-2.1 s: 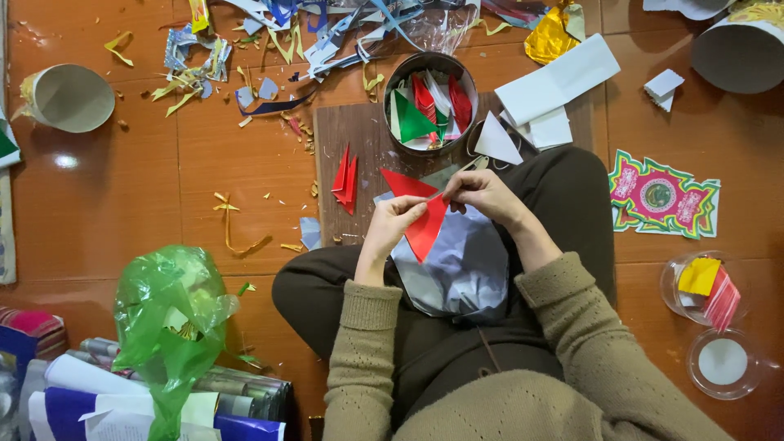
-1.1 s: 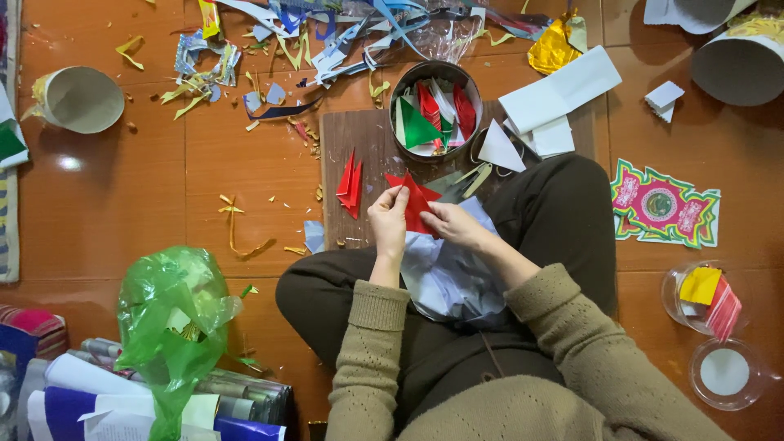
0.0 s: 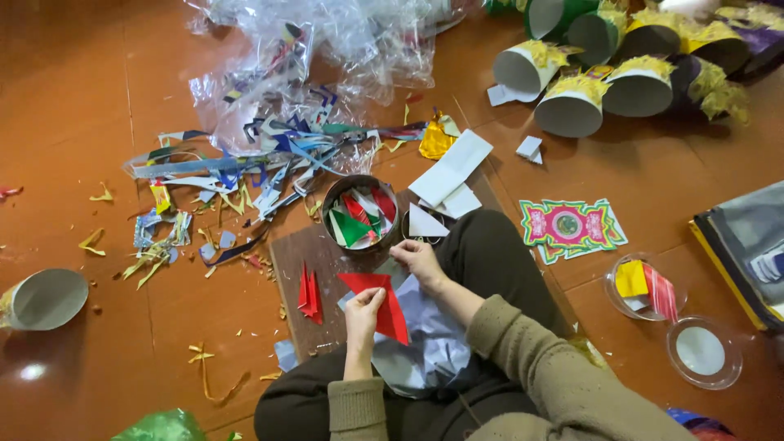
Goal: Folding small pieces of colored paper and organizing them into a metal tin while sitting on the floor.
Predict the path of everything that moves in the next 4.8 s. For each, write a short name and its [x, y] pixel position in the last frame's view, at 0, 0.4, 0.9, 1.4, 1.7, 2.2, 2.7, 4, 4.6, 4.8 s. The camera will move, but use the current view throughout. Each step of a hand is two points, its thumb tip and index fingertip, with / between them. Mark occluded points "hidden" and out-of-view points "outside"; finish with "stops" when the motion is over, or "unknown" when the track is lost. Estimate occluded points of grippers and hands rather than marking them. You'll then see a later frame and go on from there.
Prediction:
red folded paper: [383, 304] [387, 302] [386, 280] [373, 289] [376, 285] [369, 286] [371, 286] [366, 283] [379, 284] [385, 278]
left hand: [385, 291]/[387, 289] [384, 291]/[387, 289] [363, 286]/[369, 281] [375, 292]/[372, 274] [392, 314]/[393, 292] [391, 286]/[395, 282] [391, 279]/[401, 289] [388, 280]/[396, 281] [388, 286]/[388, 284] [391, 287]/[392, 285]
right hand: [389, 250]/[391, 253] [379, 280]/[383, 278] [397, 248]/[401, 251] [394, 271]/[388, 265] [400, 271]/[396, 273] [389, 270]/[379, 262] [380, 263]/[378, 264] [380, 272]/[382, 269] [387, 257]/[390, 259] [399, 243]/[400, 247]

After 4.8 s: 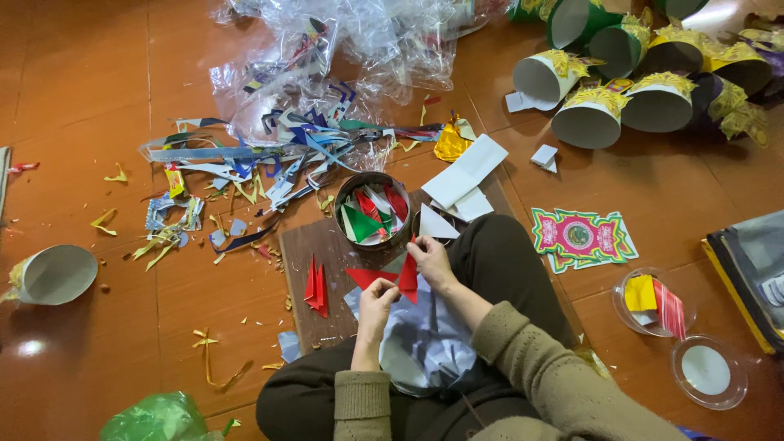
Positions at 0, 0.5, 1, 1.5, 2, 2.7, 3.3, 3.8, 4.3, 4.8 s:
red folded paper: [392, 279] [386, 284] [371, 279] [361, 282] [358, 284] [372, 281] [360, 281] [354, 266] [368, 284] [356, 285]
red and white paper triangle: hidden hidden hidden hidden hidden hidden [350, 285] [313, 294] [333, 267] [324, 262]
left hand: [398, 289]/[399, 287] [398, 293]/[399, 296] [375, 273]/[372, 272] [358, 276]/[356, 273] [356, 278]/[356, 276] [368, 284]/[366, 280] [340, 279]/[338, 283] [312, 299]/[310, 304] [327, 288]/[319, 287] [330, 290]/[327, 285]
right hand: [408, 245]/[408, 249] [415, 240]/[413, 242] [390, 293]/[392, 290] [470, 419]/outside [384, 316]/[385, 316] [383, 297]/[392, 291] [363, 281]/[377, 290] [363, 267]/[376, 276] [375, 288]/[382, 270] [368, 292]/[371, 283]

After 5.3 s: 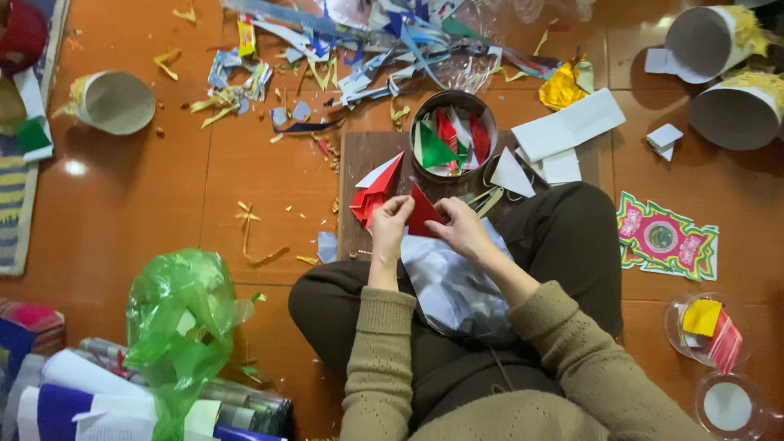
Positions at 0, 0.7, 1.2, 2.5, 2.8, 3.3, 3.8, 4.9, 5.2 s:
red folded paper: [421, 213] [451, 235] [466, 209] [457, 230] [458, 237] [459, 234] [456, 232] [458, 222] [470, 212]
left hand: [413, 200]/[413, 195] [449, 215]/[454, 214] [434, 203]/[439, 197] [468, 233]/[468, 236] [466, 226]/[471, 238] [467, 215]/[475, 232] [461, 223]/[465, 240] [452, 223]/[455, 218] [452, 224]/[454, 221]
right hand: [428, 224]/[433, 214] [448, 208]/[454, 206] [484, 187]/[488, 185] [458, 212]/[458, 211] [460, 202]/[461, 205] [465, 195]/[464, 195] [495, 168]/[495, 168] [461, 196]/[465, 199] [477, 186]/[479, 189]

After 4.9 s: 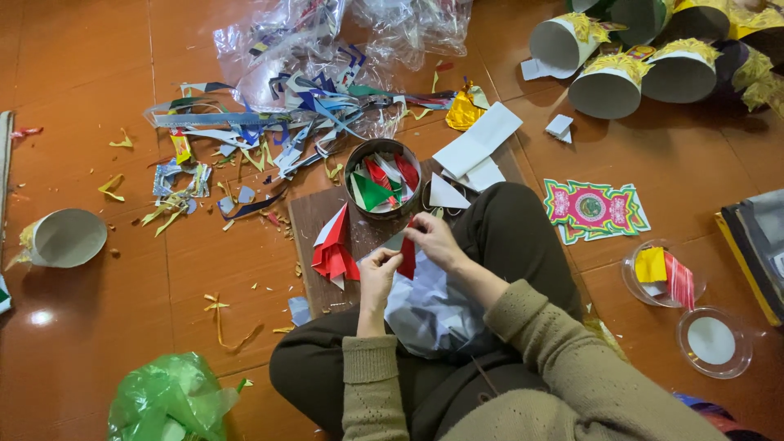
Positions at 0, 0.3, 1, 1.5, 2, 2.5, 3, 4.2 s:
red folded paper: [407, 255] [414, 242] [403, 263] [370, 251] [373, 297] [373, 309] [368, 279] [389, 222]
left hand: [401, 257]/[403, 252] [402, 258]/[403, 255] [405, 253]/[406, 255] [363, 254]/[362, 248] [364, 300]/[360, 298] [367, 310]/[364, 305] [357, 278]/[360, 270] [368, 281]/[365, 281]
right hand: [403, 231]/[407, 233] [412, 218]/[415, 220] [403, 231]/[405, 233] [531, 398]/[480, 385] outside [401, 313]/[394, 309] [390, 283]/[386, 275] [402, 229]/[397, 220]

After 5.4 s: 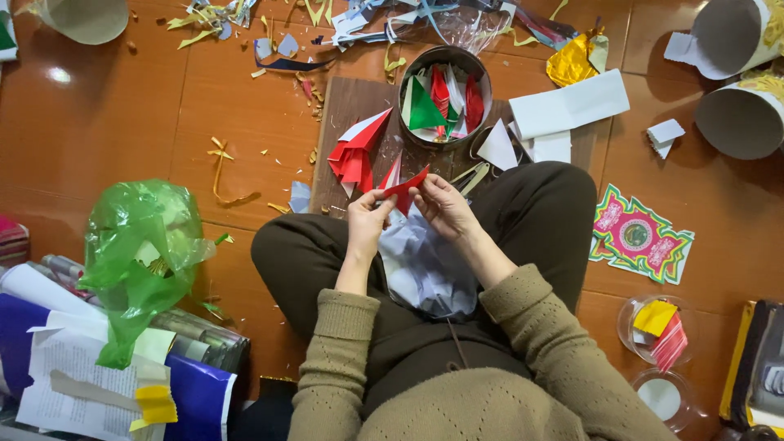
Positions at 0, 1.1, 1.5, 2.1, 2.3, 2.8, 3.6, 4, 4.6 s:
red folded paper: [405, 189] [402, 204] [411, 181] [390, 169] [388, 168] [396, 170] [432, 180] [427, 176] [423, 182]
red and white paper triangle: [392, 173] [392, 173] [392, 173] [392, 173] [392, 173] [392, 173] [392, 173] [392, 164] [399, 154]
small cream stapler: [473, 176] [473, 176] [473, 176] [455, 181] [448, 183] [427, 189] [435, 174] [440, 166] hidden
left hand: [396, 196]/[394, 195] [402, 203]/[398, 189] [398, 191]/[392, 171] [379, 185]/[381, 191] [377, 184]/[380, 189] [383, 184]/[386, 186] [414, 205]/[414, 180] [404, 191]/[396, 175] [406, 177]/[398, 175]
right hand: [424, 179]/[422, 180] [405, 212]/[406, 208] [409, 197]/[410, 187] [433, 182]/[427, 174] [464, 186]/[459, 175] [420, 182]/[417, 169] [410, 201]/[414, 197] [433, 164]/[433, 156] [427, 174]/[432, 173]

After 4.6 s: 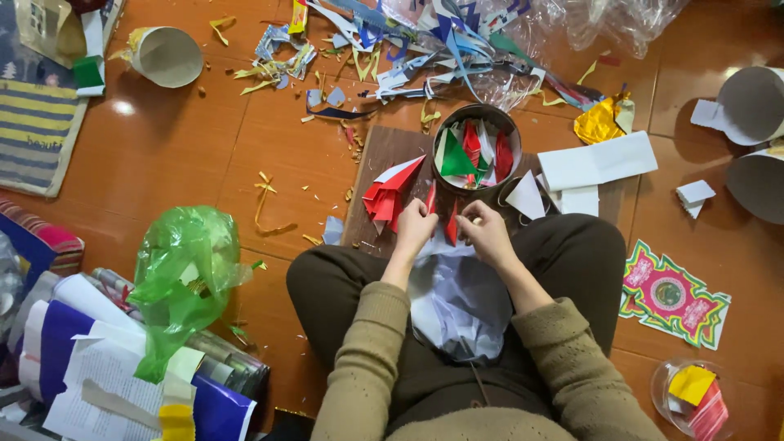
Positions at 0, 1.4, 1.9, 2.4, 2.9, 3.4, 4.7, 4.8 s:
red folded paper: [452, 224] [452, 204] [449, 221] [443, 230] [458, 200] [452, 195] [442, 222] [436, 224]
small cream stapler: hidden [474, 237] [474, 251] hidden hidden hidden hidden [449, 213]
left hand: [434, 218]/[427, 216] [430, 213]/[428, 213] [439, 216]/[439, 210] [443, 229]/[445, 216] [452, 223]/[449, 210] [434, 218]/[432, 220] [427, 230]/[430, 230] [418, 231]/[415, 227]
right hand: [456, 217]/[460, 217] [464, 204]/[466, 205] [453, 217]/[452, 215] [443, 240]/[443, 236] [447, 218]/[449, 204] [440, 219]/[444, 194] [437, 221]/[447, 218] [444, 211]/[452, 206]

